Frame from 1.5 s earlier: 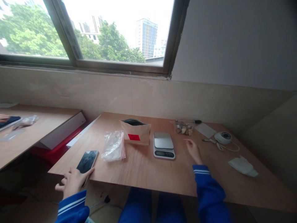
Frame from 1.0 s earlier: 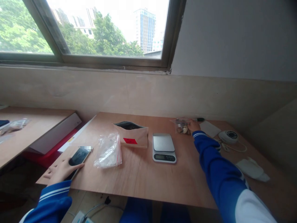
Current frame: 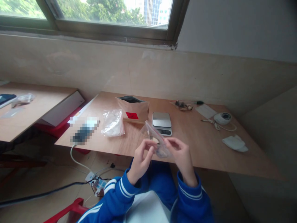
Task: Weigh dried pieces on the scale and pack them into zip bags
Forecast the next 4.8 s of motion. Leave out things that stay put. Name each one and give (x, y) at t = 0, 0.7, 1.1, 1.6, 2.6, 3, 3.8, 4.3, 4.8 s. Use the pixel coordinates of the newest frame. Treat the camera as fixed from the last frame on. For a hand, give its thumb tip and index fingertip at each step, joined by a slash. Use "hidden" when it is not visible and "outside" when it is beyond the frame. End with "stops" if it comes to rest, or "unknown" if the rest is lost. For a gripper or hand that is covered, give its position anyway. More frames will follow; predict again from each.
clear zip bag: (155, 141) (143, 141) (162, 135) (145, 128) (140, 132) (140, 131) (139, 130) (138, 131) (137, 132)
small tan dried pieces: (156, 143) (160, 137) (162, 134) (144, 131) (142, 134) (145, 127) (129, 97) hidden hidden
left hand: (152, 147)/(156, 147) (145, 140)/(143, 148) (145, 145)/(146, 153) (142, 135)/(145, 131) (139, 134)/(142, 131) (137, 133)/(138, 128) (136, 133)/(136, 128) (136, 133)/(135, 127) (137, 134)/(137, 130)
right hand: (165, 139)/(164, 140) (147, 142)/(147, 145) (174, 128)/(174, 130) (155, 126)/(159, 122) (144, 133)/(143, 131) (149, 126)/(148, 124) (128, 102)/(127, 98) (146, 122)/(142, 124) (135, 130)/(132, 126)

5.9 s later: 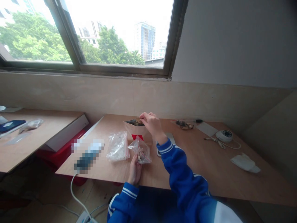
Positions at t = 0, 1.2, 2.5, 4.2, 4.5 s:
clear zip bag: (141, 152) (148, 155) (150, 155) (118, 142) (118, 144)
left hand: (139, 154)/(141, 149) (143, 156)/(146, 157) (144, 156)/(144, 153) (124, 147)/(122, 142) (132, 154)/(134, 150)
right hand: (142, 119)/(140, 119) (148, 160)/(147, 157) (150, 144)/(153, 139) (184, 130)/(183, 126) (184, 131)/(183, 129)

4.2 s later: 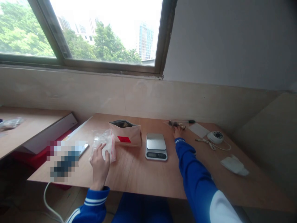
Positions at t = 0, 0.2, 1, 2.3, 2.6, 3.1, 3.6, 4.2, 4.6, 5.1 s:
clear zip bag: (178, 126) (178, 126) (158, 188) (142, 190) (139, 190) (153, 184) (140, 163) (135, 161) (135, 163) (136, 164)
brown dried slices: hidden hidden hidden hidden hidden (151, 172) (136, 156) (138, 152) (139, 150) (143, 147)
bunch of pale dried pieces: hidden hidden (153, 179) hidden hidden (150, 178) (143, 162) stops
left hand: (107, 150)/(106, 144) (114, 158)/(117, 154) (150, 165)/(146, 169) (142, 175)/(144, 179) (142, 173)/(141, 182) (144, 173)/(140, 184) (136, 159)/(140, 153) (137, 159)/(139, 156) (136, 158)/(139, 156) (134, 157)/(137, 154)
right hand: (175, 131)/(174, 127) (176, 132)/(175, 131) (170, 164)/(171, 158) (145, 175)/(143, 174) (149, 170)/(150, 166) (162, 160)/(162, 163) (144, 144)/(144, 147) (135, 154)/(132, 151) (136, 161)/(133, 153) (139, 152)/(137, 146)

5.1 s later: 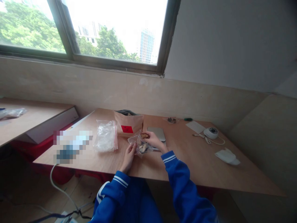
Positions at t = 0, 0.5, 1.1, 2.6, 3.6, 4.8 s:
clear zip bag: (140, 146) (140, 144) (141, 145) hidden (144, 146) (133, 143)
brown dried slices: (145, 136) (145, 106) (131, 107) hidden hidden hidden
black dried piece: hidden hidden hidden (118, 136) (132, 111) hidden
bunch of pale dried pieces: (142, 149) (143, 148) (143, 149) hidden (145, 151) (135, 148)
right hand: (141, 140)/(139, 135) (141, 106)/(142, 101) (132, 110)/(127, 103) (118, 141)/(115, 137) (129, 114)/(127, 109) (141, 139)/(136, 140)

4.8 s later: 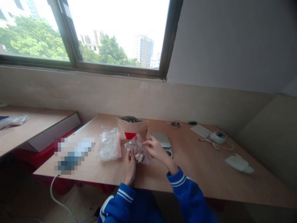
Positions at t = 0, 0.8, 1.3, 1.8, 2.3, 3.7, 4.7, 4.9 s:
clear zip bag: (138, 151) (138, 157) (138, 155) (138, 152) (138, 154) (115, 145) (108, 147) (108, 147)
bunch of pale dried pieces: (139, 157) (138, 161) (139, 158) (148, 136) (132, 117) hidden hidden hidden
right hand: (146, 147)/(141, 147) (144, 160)/(137, 158) (141, 162)/(137, 154) (151, 139)/(151, 130) (128, 117)/(130, 117) (156, 137)/(151, 136) (173, 129)/(172, 126) (175, 125)/(173, 125)

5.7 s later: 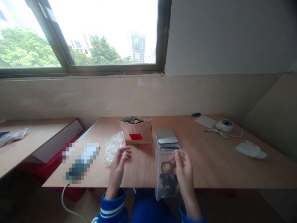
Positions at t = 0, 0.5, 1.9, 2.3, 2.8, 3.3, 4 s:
clear zip bag: (167, 173) (159, 189) (166, 166) (186, 170) (164, 149) (154, 148) (153, 148)
bunch of dark brown dried pieces: (168, 176) (162, 187) (164, 163) (184, 170) (162, 156) (157, 150) (163, 146)
left hand: (126, 153)/(130, 151) (161, 176)/(161, 181) (172, 167)/(173, 172) (167, 170)/(171, 176) (162, 156)/(159, 149) (157, 155)/(154, 147) (155, 154)/(154, 149)
right hand: (177, 152)/(177, 153) (171, 163)/(174, 158) (175, 168)/(172, 167) (197, 161)/(193, 160) (170, 138)/(170, 135) (156, 148)/(153, 143) (161, 150)/(155, 145)

